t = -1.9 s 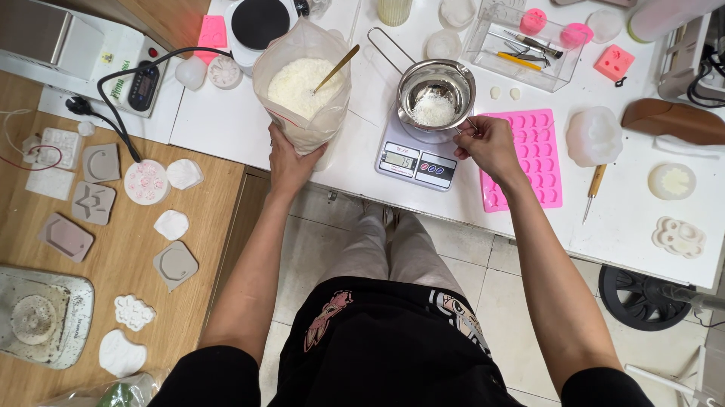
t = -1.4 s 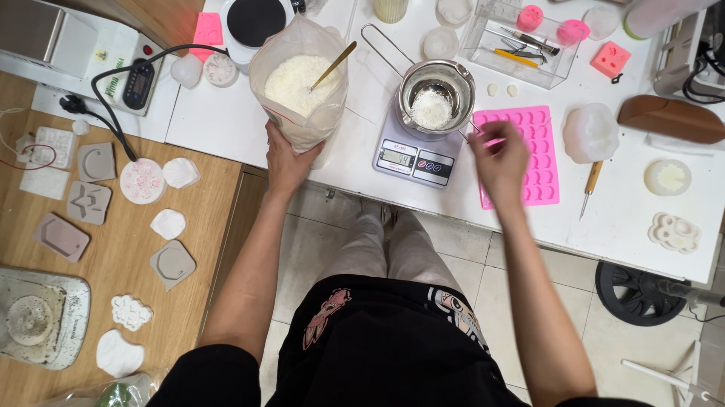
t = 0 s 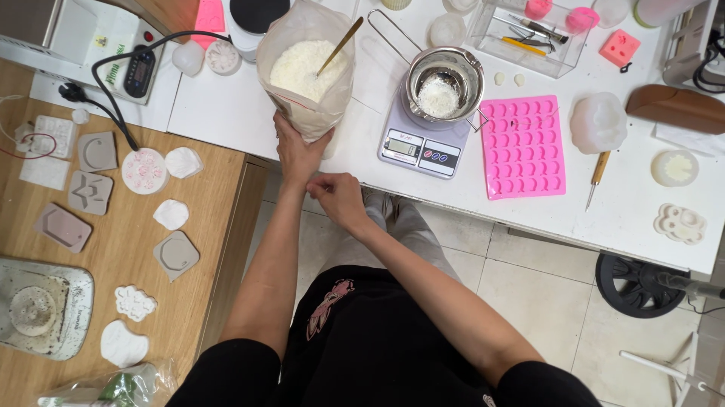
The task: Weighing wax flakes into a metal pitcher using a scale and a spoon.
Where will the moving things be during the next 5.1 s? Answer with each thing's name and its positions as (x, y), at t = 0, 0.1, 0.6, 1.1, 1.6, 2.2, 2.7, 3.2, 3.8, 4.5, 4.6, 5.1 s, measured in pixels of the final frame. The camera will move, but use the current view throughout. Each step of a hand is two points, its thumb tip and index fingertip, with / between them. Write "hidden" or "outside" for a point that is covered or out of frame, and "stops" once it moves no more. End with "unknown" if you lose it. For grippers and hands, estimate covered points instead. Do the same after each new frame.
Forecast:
metal pitcher with wire handle: (444, 86) (444, 86) (444, 86) (444, 86) (444, 86) (444, 86) (444, 86) (444, 90) (442, 90) (475, 60) (479, 62) (473, 71)
right hand: (312, 189)/(309, 189) (321, 198)/(318, 196) (440, 198)/(440, 163) (443, 193)/(433, 157) (445, 192)/(432, 157) (453, 196)/(457, 181) (500, 125)/(495, 128) (469, 113)/(467, 126) (469, 125)/(458, 123) (507, 117)/(494, 97) (508, 118)/(496, 98) (496, 127)/(489, 108)

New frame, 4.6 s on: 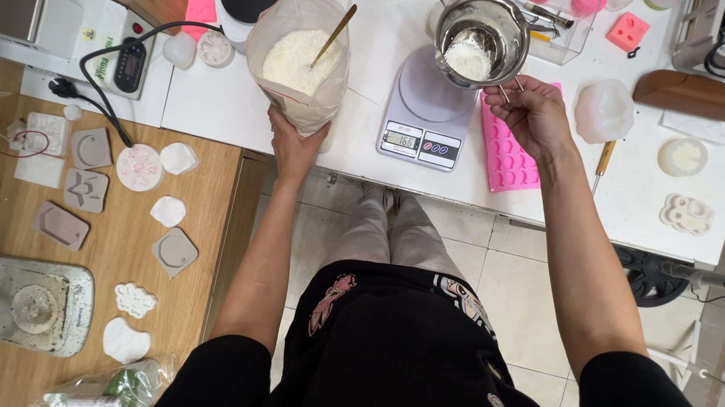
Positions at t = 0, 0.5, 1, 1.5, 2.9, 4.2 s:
clear plastic bag of wax flakes: (299, 64) (297, 64) (296, 63) (296, 63) (271, 60) (211, 57)
metal pitcher with wire handle: (483, 42) (476, 52) (455, 69) (451, 68) stops
left hand: (329, 126)/(275, 101) (328, 124)/(278, 100) (329, 123)/(279, 99) (328, 123)/(278, 99) (313, 116)/(263, 95) (265, 103)/(227, 101)
right hand: (513, 103)/(500, 81) (500, 112)/(492, 92) (479, 124)/(472, 106) (474, 121)/(467, 104) (461, 151)/(463, 161) (463, 159)/(459, 165)

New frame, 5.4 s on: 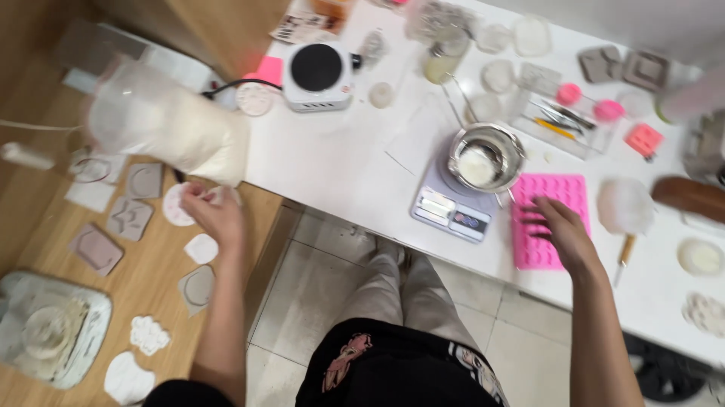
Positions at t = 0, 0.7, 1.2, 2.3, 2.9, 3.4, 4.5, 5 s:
metal pitcher with wire handle: (485, 158) (488, 153) (540, 145) (552, 161) (491, 158) (483, 160) stops
left hand: (225, 188)/(202, 184) (453, 272)/(476, 237) (464, 276)/(473, 237) (453, 272)/(471, 238) (456, 278)/(473, 239) (453, 280)/(467, 248) (312, 363)/(304, 345) (379, 283)/(380, 275)
right hand: (542, 200)/(526, 203) (505, 191)/(497, 193) (556, 194)/(544, 191) (567, 209)/(552, 201) (514, 197)/(502, 196) (508, 197)/(499, 195) (546, 228)/(535, 219) (541, 230)/(534, 224)

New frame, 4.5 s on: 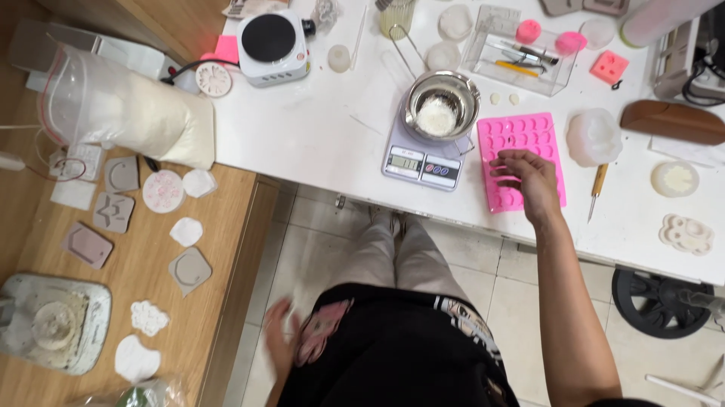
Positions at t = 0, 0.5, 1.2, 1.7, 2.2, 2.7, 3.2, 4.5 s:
clear plastic bag of wax flakes: (128, 110) (128, 110) (124, 98) (230, 80) (344, 94) (351, 98) (366, 94) (370, 88)
long gold spoon: hidden hidden hidden (240, 51) (240, 51) (363, 64) (397, 93) (488, 56)
left hand: (297, 316)/(290, 301) (354, 235)/(354, 227) (183, 121)/(140, 129) (265, 128)/(228, 122) (349, 146)/(302, 107) (356, 153)/(306, 106) (373, 142)/(322, 101) (371, 143)/(324, 103)
right hand: (511, 162)/(500, 154) (505, 164)/(499, 160) (442, 282)/(452, 279) (430, 267)/(432, 258) (378, 51)/(398, 26) (366, 28)/(364, 32) (423, 63)/(414, 70) (536, 46)/(526, 46)

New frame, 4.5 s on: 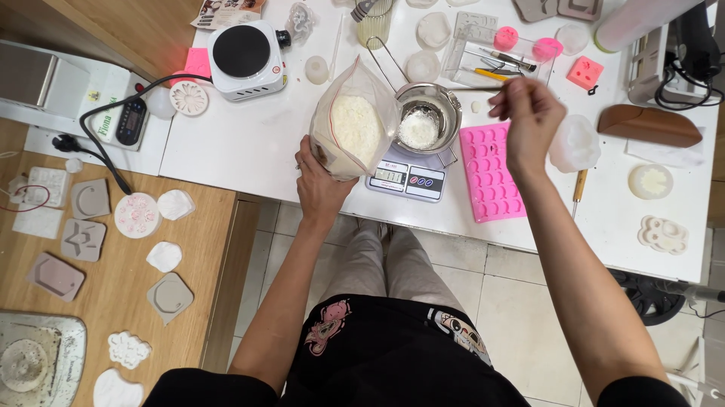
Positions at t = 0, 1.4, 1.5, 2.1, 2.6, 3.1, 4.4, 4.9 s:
long gold spoon: (470, 89) (448, 71) (466, 69) (455, 82) (385, 106) (392, 106) (383, 117) (390, 113)
right hand: (516, 83)/(507, 82) (497, 45)/(489, 49) (521, 49)/(509, 49) (509, 68)/(499, 70) (410, 90)/(399, 94) (430, 82)/(421, 86) (404, 99)/(396, 104) (427, 93)/(418, 95)

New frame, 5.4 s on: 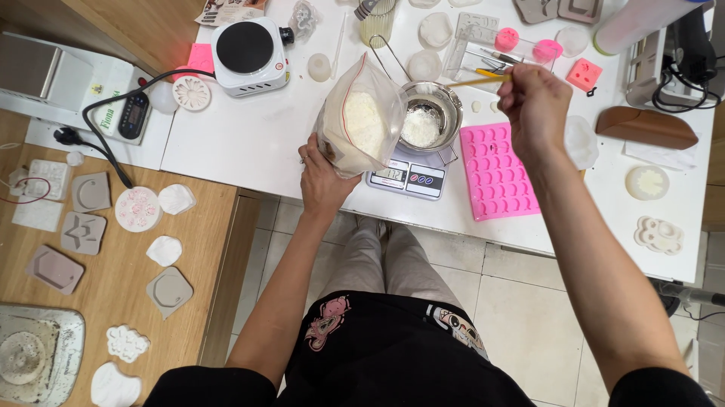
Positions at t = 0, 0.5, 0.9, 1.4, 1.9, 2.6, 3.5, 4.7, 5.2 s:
long gold spoon: (472, 83) (455, 82) (388, 113) (415, 90) (451, 108) (387, 114) (449, 110) (394, 103) (468, 83)
right hand: (521, 68)/(509, 71) (500, 68)/(491, 70) (416, 96)/(407, 100) (459, 70)/(451, 73) (474, 110)/(467, 105) (418, 94)/(406, 99) (476, 109)/(468, 107) (438, 79)/(427, 82) (515, 70)/(502, 74)

